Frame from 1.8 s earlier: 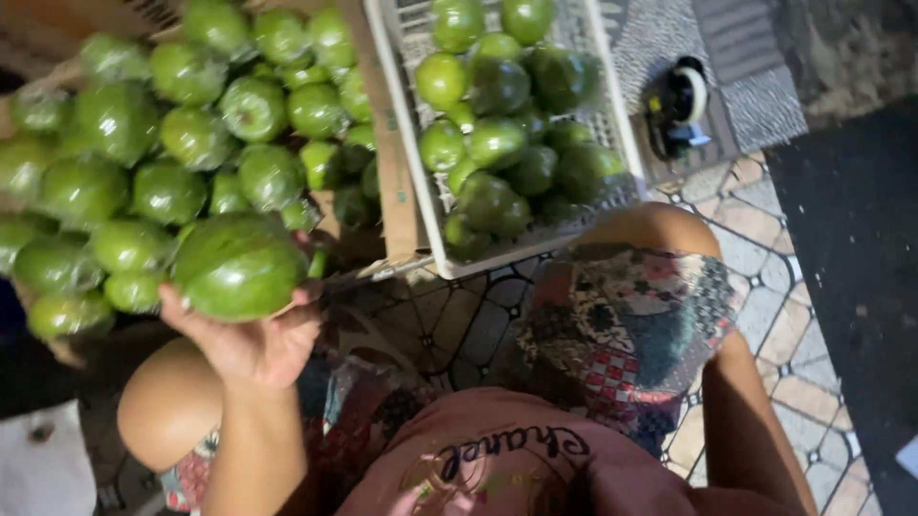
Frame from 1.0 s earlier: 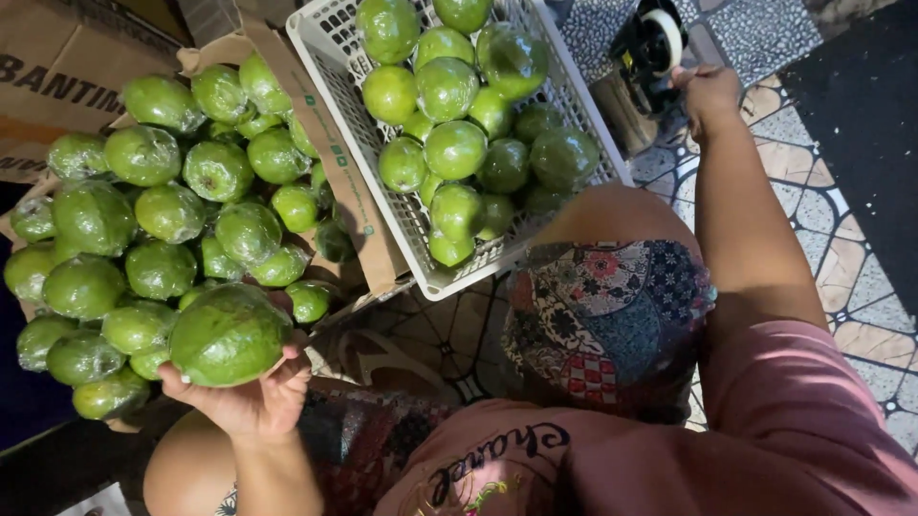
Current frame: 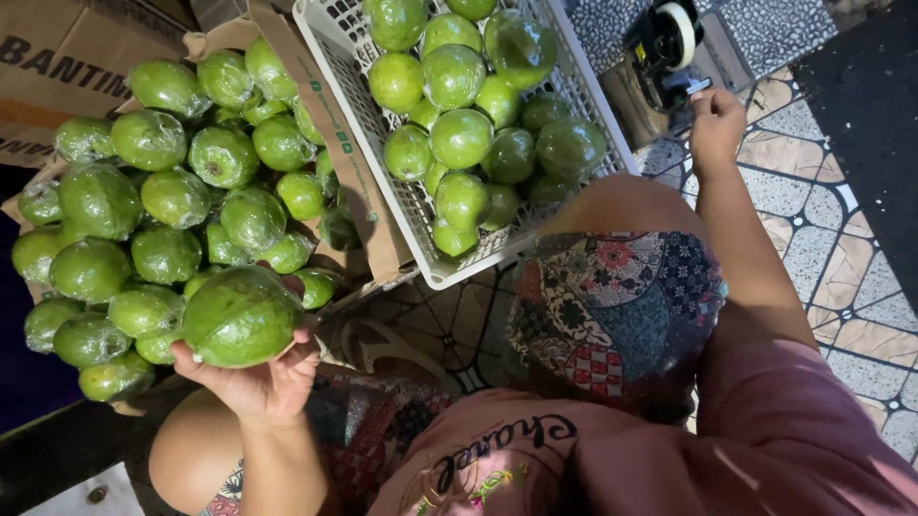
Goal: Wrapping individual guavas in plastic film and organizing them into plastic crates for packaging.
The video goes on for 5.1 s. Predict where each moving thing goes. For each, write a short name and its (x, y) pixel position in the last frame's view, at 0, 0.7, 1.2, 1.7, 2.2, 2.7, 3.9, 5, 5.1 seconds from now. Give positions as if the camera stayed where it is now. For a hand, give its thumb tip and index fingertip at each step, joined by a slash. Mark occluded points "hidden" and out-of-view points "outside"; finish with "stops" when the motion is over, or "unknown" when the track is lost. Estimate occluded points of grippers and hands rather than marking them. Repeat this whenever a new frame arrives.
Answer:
dark green wrapped guava: (240, 317) (191, 348) (101, 409) (84, 420) (82, 430) (96, 413) hidden (516, 111) (516, 111)
yellow-green wrapped guava: (252, 216) (252, 216) hidden hidden hidden hidden hidden (241, 223) (234, 225)
left hand: (176, 348)/(257, 271) (167, 369)/(216, 282) (194, 338)/(148, 298) (172, 370)/(108, 344) (159, 429)/(105, 348) (175, 376)/(98, 373) (81, 394)/(119, 337) (19, 437)/(18, 408) (26, 437)/(20, 412)
right hand: (700, 94)/(693, 102) (496, 44)/(475, 34) (144, 437)/(93, 422) (156, 410)/(129, 393) (164, 397)/(132, 394) (180, 374)/(157, 352) unknown

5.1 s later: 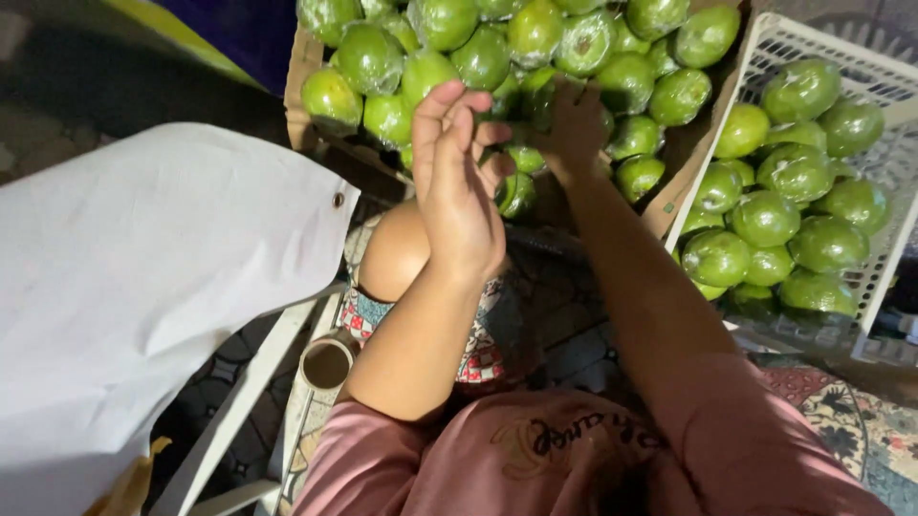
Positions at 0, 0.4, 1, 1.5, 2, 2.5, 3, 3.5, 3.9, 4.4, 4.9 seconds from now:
yellow-green wrapped guava: (549, 97) (578, 85) (706, 216) (673, 209) (649, 182) (653, 174) (657, 177) (626, 177) (654, 189) (644, 177) (638, 176)
left hand: (464, 119)/(463, 91) (486, 119)/(477, 93) (655, 209)/(662, 146) (603, 166)/(670, 175) (588, 154)/(637, 161) (591, 165)/(619, 149) (601, 171)/(625, 149) (588, 192)/(600, 146) (620, 212)/(601, 148) (583, 189)/(592, 145) (579, 185)/(582, 144)
right hand: (504, 130)/(559, 79) (563, 104)/(603, 57) (672, 289)/(827, 172) (663, 272)/(742, 193) (687, 214)/(711, 205) (763, 200)/(762, 207) (705, 209)/(728, 226) (833, 251)/(808, 258) (707, 211)/(741, 215) (715, 228)/(771, 207) (757, 197)/(771, 209)

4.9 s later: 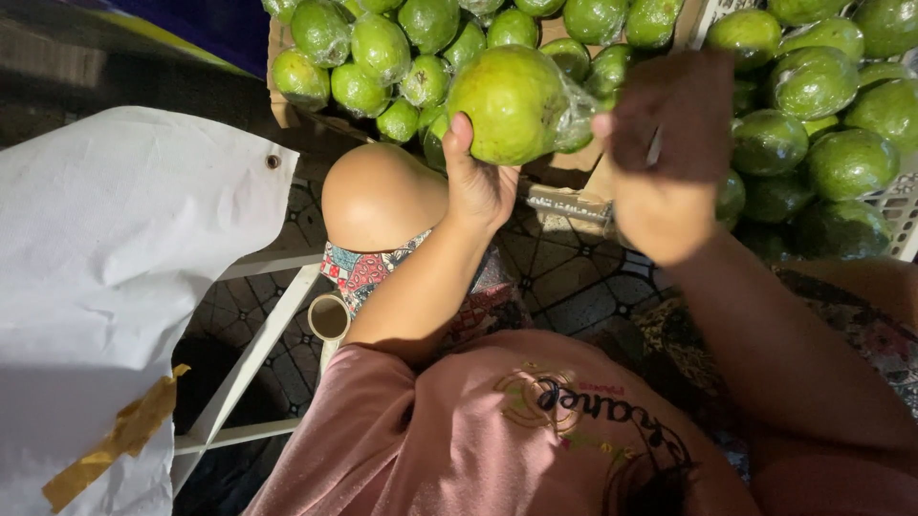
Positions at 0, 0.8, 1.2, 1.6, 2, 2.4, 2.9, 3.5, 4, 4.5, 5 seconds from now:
yellow-green wrapped guava: (509, 105) (528, 117) (528, 114) (548, 126) (572, 147) (588, 176) (578, 169) (569, 163) (570, 158) (580, 173) (596, 216)
left hand: (462, 123)/(490, 82) (474, 125)/(514, 86) (471, 101)/(549, 96) (497, 103)/(575, 108) (537, 106)/(602, 148) (565, 221)/(566, 82) (606, 209)/(593, 127) (596, 193)/(579, 114) (598, 196)/(576, 112) (610, 216)/(588, 119) (595, 189)/(614, 188)
right hand: (606, 108)/(616, 120) (627, 86)/(636, 86) (580, 153)/(597, 122) (594, 115)/(607, 130) (617, 116)/(588, 134) (606, 113)/(605, 135) (606, 95)/(605, 107) (570, 137)/(587, 150) (587, 202)/(595, 106) (600, 125)/(582, 144) (553, 160)/(562, 166)

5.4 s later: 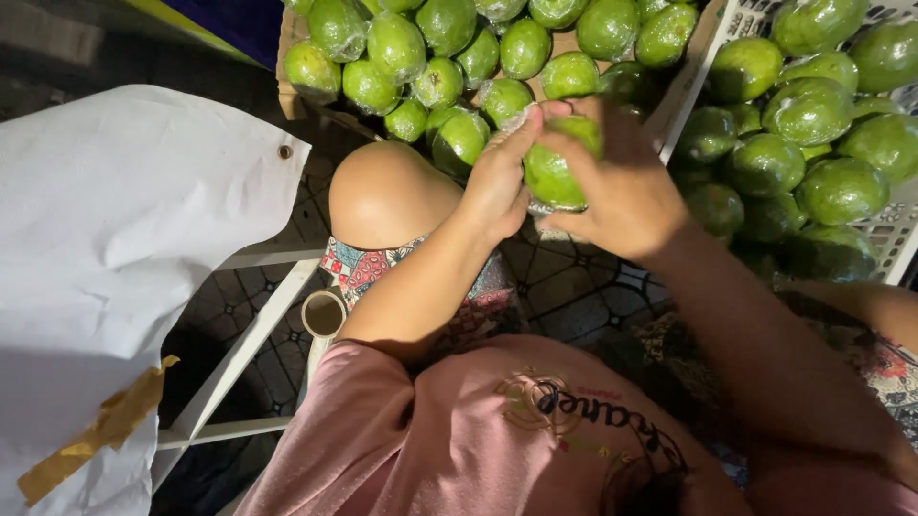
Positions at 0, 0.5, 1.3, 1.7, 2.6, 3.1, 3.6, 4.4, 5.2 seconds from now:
yellow-green wrapped guava: (564, 162) (597, 190) (585, 156) (597, 158) (603, 144) (602, 140) (591, 128) (557, 109) (569, 117)
left hand: (537, 109)/(567, 113) (545, 147)/(570, 133) (523, 147)/(535, 135) (552, 148)/(546, 154) (550, 136)/(559, 129) (546, 129)/(544, 114) (552, 112)/(586, 106) (512, 100)/(547, 90) (526, 99)/(562, 102)
right hand: (545, 223)/(547, 124) (614, 230)/(607, 137) (633, 155)/(583, 149) (649, 137)/(575, 160) (642, 132)/(585, 134) (612, 161)/(614, 93) (566, 170)/(614, 79) (644, 112)/(673, 104) (600, 107)/(639, 112)

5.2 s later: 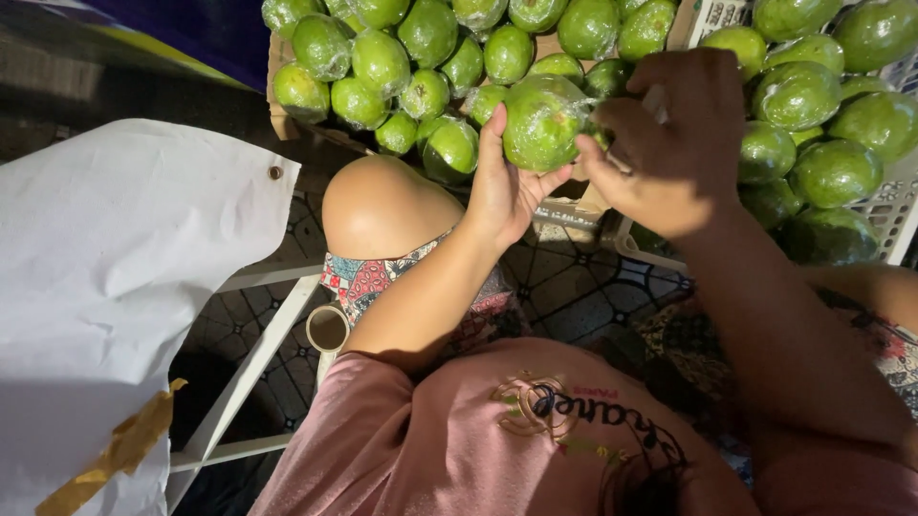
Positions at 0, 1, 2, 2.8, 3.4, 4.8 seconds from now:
yellow-green wrapped guava: (546, 123) (556, 130) (540, 123) (523, 116) (518, 114) (552, 133)
left hand: (503, 108)/(542, 107) (516, 110)/(532, 112) (502, 106)/(531, 113) (486, 110)/(505, 115) (478, 111)/(504, 108) (504, 110)/(557, 122)
right hand: (573, 113)/(611, 115) (605, 77)/(606, 105) (553, 146)/(572, 142) (546, 157)/(565, 131) (547, 136)/(580, 132) (567, 185)/(570, 83)

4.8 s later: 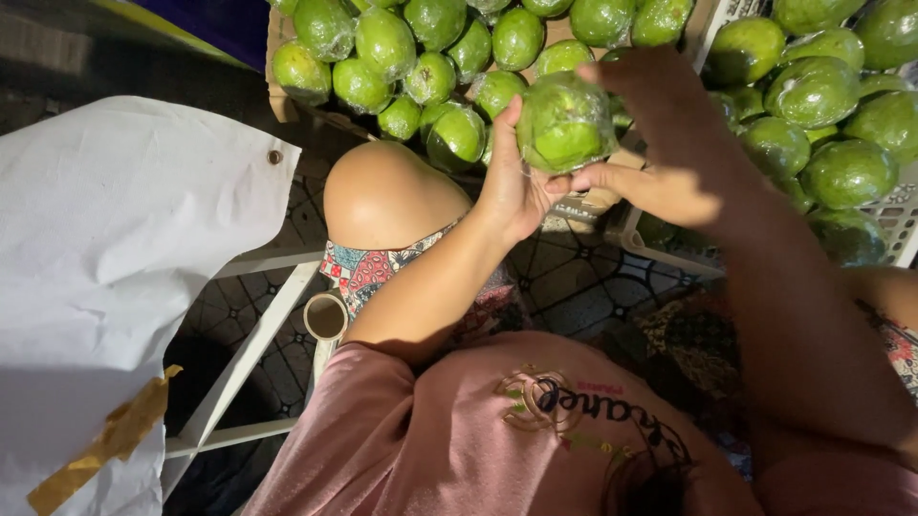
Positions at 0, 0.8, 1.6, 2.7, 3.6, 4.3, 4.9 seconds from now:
yellow-green wrapped guava: (565, 123) (594, 163) (594, 190) (609, 206) (618, 204) (600, 183) (603, 184)
left hand: (516, 98)/(570, 113) (566, 125)/(610, 157) (581, 139)/(612, 188) (601, 159)/(628, 210) (606, 158)/(639, 213) (575, 143)/(613, 185) (581, 143)/(617, 187)
right hand: (579, 179)/(587, 71) (642, 98)/(623, 108) (591, 176)/(594, 176) (643, 205)/(617, 196) (625, 205)/(629, 191) (641, 164)/(623, 178) (635, 183)/(637, 187)

